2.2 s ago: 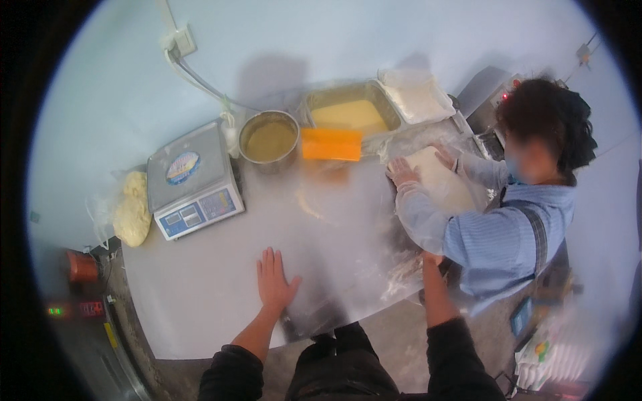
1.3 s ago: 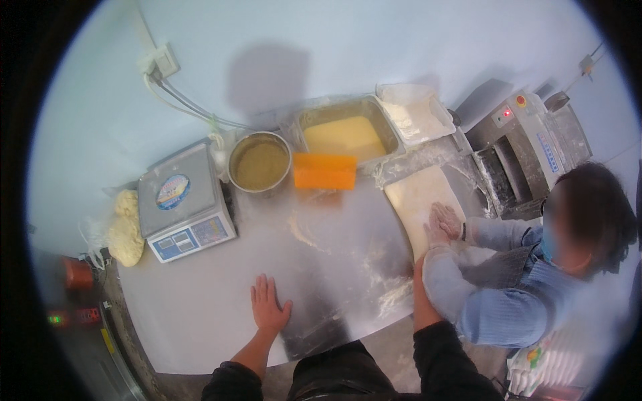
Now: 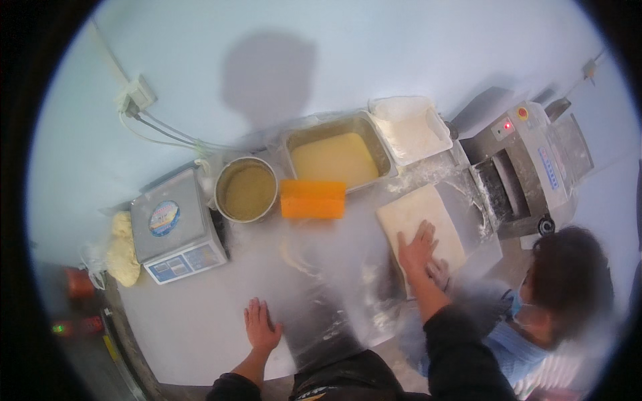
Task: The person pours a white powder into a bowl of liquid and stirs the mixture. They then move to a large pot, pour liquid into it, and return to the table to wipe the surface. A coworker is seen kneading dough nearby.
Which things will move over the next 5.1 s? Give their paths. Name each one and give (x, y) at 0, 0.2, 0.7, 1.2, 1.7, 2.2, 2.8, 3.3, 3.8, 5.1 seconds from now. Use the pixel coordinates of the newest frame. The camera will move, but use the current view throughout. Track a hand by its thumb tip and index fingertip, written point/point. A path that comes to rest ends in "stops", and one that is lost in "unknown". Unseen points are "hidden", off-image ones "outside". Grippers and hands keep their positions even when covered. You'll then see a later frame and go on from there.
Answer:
right hand: (399, 230)/(425, 218) (401, 232)/(428, 221) (409, 196)/(435, 186) (398, 192)/(425, 184) (389, 214)/(414, 199) (364, 265)/(376, 245) (370, 229)/(386, 207) (360, 245)/(369, 228) (407, 199)/(420, 192) (402, 182)/(419, 174)

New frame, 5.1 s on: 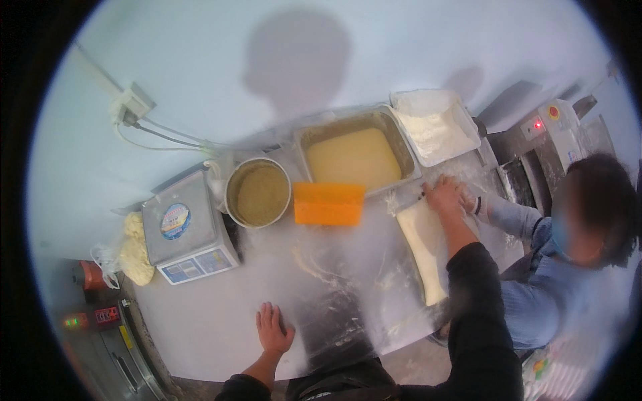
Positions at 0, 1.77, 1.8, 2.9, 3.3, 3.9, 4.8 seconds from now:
left hand: (289, 328)/(276, 307) (294, 325)/(270, 305) (294, 325)/(270, 306) (294, 326)/(273, 307) (294, 324)/(271, 307) (306, 368)/(295, 346) (316, 372)/(308, 354)
right hand: (425, 182)/(444, 173) (400, 273)/(396, 248) (401, 275)/(396, 250) (407, 279)/(417, 251) (418, 265)/(435, 258) (314, 320)/(320, 302) (287, 262)/(283, 259)

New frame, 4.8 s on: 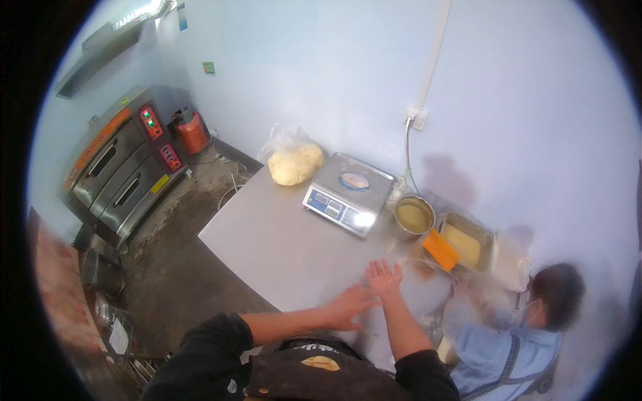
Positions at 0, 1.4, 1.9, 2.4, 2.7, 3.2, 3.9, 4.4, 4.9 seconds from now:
left hand: (359, 324)/(379, 303) (308, 207)/(303, 203) (317, 210)/(305, 196) (302, 226)/(297, 212) (299, 243)/(297, 227) (336, 252)/(339, 243) (392, 226)/(400, 235) stops
right hand: (386, 264)/(380, 262) (384, 256)/(374, 261) (376, 237)/(368, 239) (397, 226)/(390, 230) (405, 236)/(401, 237) (410, 225)/(409, 226) (403, 237)/(407, 234) (399, 241)/(406, 237) (405, 238)/(411, 232)

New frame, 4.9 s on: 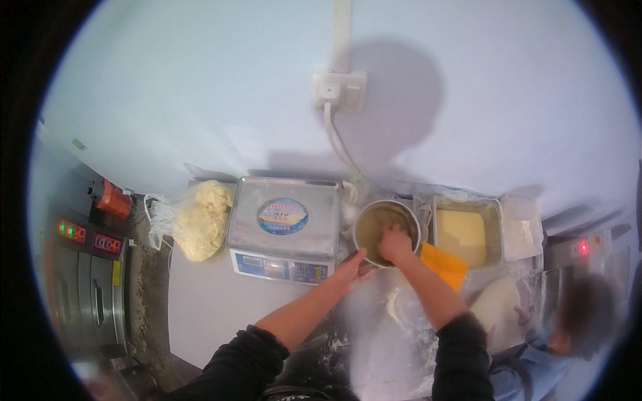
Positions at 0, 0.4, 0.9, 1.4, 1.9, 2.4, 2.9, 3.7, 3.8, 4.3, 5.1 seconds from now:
left hand: (364, 250)/(370, 250) (364, 248)/(369, 249) (363, 248)/(368, 249) (363, 249)/(367, 250) (362, 248)/(368, 250) (362, 247)/(369, 251) (363, 247)/(369, 250) (327, 309)/(332, 311) (308, 320)/(316, 322) (285, 315)/(297, 307) outside
right hand: (384, 245)/(388, 230) (378, 224)/(382, 217) (374, 241)/(380, 231) (379, 225)/(388, 211) (376, 242)/(379, 233) (384, 225)/(394, 218) (375, 242)/(385, 234) (387, 234)/(389, 210) (381, 239)/(383, 214) (273, 357)/(279, 336) (209, 377)/(200, 364)

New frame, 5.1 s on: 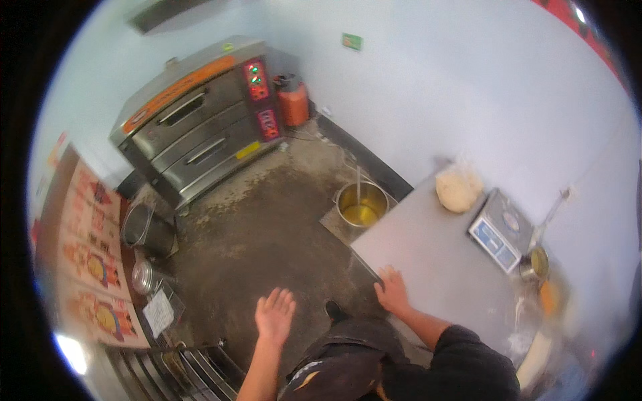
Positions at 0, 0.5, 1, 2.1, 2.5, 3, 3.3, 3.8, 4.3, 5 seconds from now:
wheeled metal tray rack: (171, 376) (171, 376) (171, 376) (171, 376) (171, 376) (171, 376) (171, 376) (171, 376) (171, 376) outside
left hand: (261, 298)/(279, 290) (238, 289)/(250, 295) (277, 328)/(283, 334) (342, 361)/(341, 364) (353, 363)/(357, 367) (350, 388)/(355, 389) (350, 386)/(356, 388) (331, 399)/(335, 398) outside/(276, 397) unknown
right hand: (379, 287)/(384, 272) (403, 285)/(412, 271) (405, 305)/(419, 292) (473, 313)/(475, 298) (463, 329)/(464, 313) (447, 287)/(454, 270) (436, 326)/(436, 312) (458, 311)/(461, 296) (271, 387)/(268, 397) (73, 323)/(77, 331)

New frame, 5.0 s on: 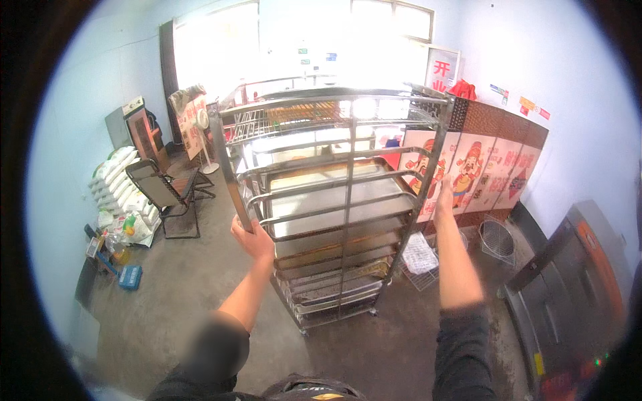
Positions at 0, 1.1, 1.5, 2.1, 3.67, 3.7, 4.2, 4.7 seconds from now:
wheeled metal tray rack: (336, 206) (280, 185) (260, 179) (258, 166) stops
metal baking tray: (336, 198) (336, 198) (336, 198) (336, 198) (292, 223) (290, 222) (300, 247) outside
left hand: (255, 219)/(237, 215) (233, 233)/(233, 223) (226, 238)/(222, 226) (266, 382)/(258, 383) (265, 319)/(266, 315) (267, 320)/(268, 316) (254, 297)/(266, 297) (359, 399)/(368, 400)
right hand: (449, 175)/(437, 173) (368, 168)/(373, 158) (323, 194)/(316, 189) (311, 212)/(306, 207) (322, 249)/(327, 252) (317, 245)/(320, 250) (345, 288)/(343, 289) outside

